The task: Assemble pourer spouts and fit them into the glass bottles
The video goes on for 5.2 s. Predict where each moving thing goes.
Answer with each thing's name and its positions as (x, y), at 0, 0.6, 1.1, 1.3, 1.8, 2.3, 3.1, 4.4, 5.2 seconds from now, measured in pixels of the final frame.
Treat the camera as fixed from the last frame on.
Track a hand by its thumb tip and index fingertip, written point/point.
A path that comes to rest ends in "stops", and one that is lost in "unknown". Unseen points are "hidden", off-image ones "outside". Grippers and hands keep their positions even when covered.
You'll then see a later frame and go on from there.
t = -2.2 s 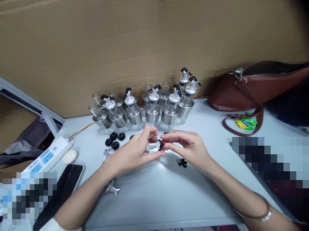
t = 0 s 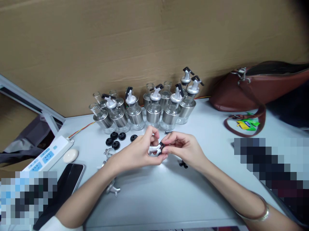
silver pourer spout with black stopper: (154, 150) (154, 151) (154, 146) (154, 146) (154, 145) (154, 147) (154, 148) (156, 152) (159, 143)
black spout lever: (161, 148) (162, 148) (161, 145) (161, 144) (162, 143) (162, 145) (162, 146) (162, 149) (163, 136)
left hand: (164, 157)/(157, 142) (168, 163)/(157, 143) (169, 159)/(152, 139) (162, 152)/(154, 140) (170, 161)/(155, 140) (170, 161)/(153, 140) (172, 168)/(155, 142) (177, 170)/(155, 149) (166, 153)/(160, 143)
right hand: (160, 151)/(167, 147) (161, 153)/(161, 147) (162, 148)/(161, 142) (163, 146)/(162, 138) (165, 144)/(162, 136) (163, 148)/(162, 138) (162, 149)/(160, 140) (162, 154)/(162, 150) (161, 142)/(161, 132)

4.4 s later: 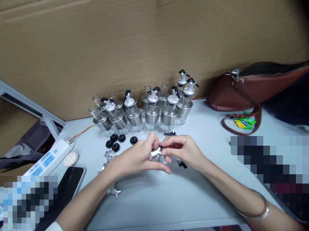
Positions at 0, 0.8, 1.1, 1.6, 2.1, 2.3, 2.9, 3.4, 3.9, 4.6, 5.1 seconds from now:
silver pourer spout with black stopper: (155, 153) (157, 144) (161, 142) (148, 131) (126, 114) (117, 109) (128, 105) (137, 106) (139, 106) (143, 113) (164, 90)
black spout lever: (161, 150) (161, 137) (167, 132) (152, 119) (116, 98) (107, 90) (114, 91) hidden hidden (141, 102) (161, 74)
glass bottle with steel sleeve: (163, 101) (163, 101) (163, 101) (162, 97) (164, 78) outside (147, 184) (151, 155) (153, 152) (150, 155) (159, 136)
left hand: (175, 170)/(154, 150) (165, 154)/(158, 144) (162, 152)/(165, 146) (147, 141)/(155, 137) (134, 131)/(133, 116) (125, 128)/(123, 103) (129, 122)/(130, 92) (135, 113)/(143, 103) (163, 144)/(140, 103) (151, 127)/(143, 114) (138, 114)/(131, 100)
right hand: (160, 154)/(161, 151) (159, 144)/(159, 134) (164, 137)/(164, 130) (164, 83)/(164, 81) (168, 65)/(172, 56) unknown

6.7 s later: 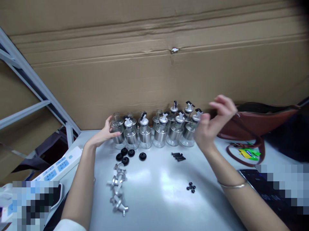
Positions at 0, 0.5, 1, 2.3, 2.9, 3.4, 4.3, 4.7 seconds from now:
silver pourer spout: hidden hidden hidden (162, 171) (164, 174) stops
left hand: (123, 131)/(112, 116) (123, 143)/(119, 126) (117, 141)/(113, 130) (164, 179)/(165, 169) (160, 173)/(163, 172) (166, 182)/(167, 170) (170, 184)/(170, 173) (169, 184)/(170, 173)
right hand: (203, 112)/(206, 103) (193, 110)/(190, 111) (192, 119)/(193, 115) (165, 167)/(165, 165) (168, 168)/(168, 169) (167, 167)/(166, 166) (191, 183)/(187, 186) (191, 186)/(188, 190)

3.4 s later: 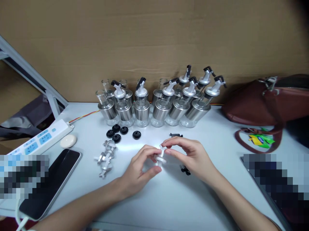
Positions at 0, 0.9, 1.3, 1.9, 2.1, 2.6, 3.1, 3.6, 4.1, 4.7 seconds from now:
silver pourer spout: (161, 158) (162, 158) (160, 158) (160, 157) (161, 157) (160, 157) (163, 159) (173, 147) (175, 143) (161, 151)
small black spout cap: hidden (186, 167) (183, 169) (173, 143) (171, 146) (168, 148) (172, 152) hidden hidden (171, 150)
black ribbed rubber stopper: (137, 135) (137, 135) (137, 135) (137, 135) (137, 135) (137, 135) (137, 135) (137, 135) (141, 138) (153, 151)
left hand: (160, 167)/(163, 153) (164, 169)/(166, 157) (163, 167)/(165, 157) (159, 167)/(163, 154) (158, 168)/(163, 153) (158, 168)/(164, 153) (161, 171)/(166, 151) (147, 151)/(151, 140) (139, 140)/(138, 127) (153, 155)/(153, 148)
right hand: (163, 150)/(161, 149) (187, 166)/(182, 169) (187, 169)/(182, 172) (173, 145)/(171, 141) (170, 145)/(170, 146) (168, 146)/(161, 145) (175, 152)/(164, 151) (173, 140)/(173, 143) (178, 137)/(175, 139) (163, 152)/(163, 148)

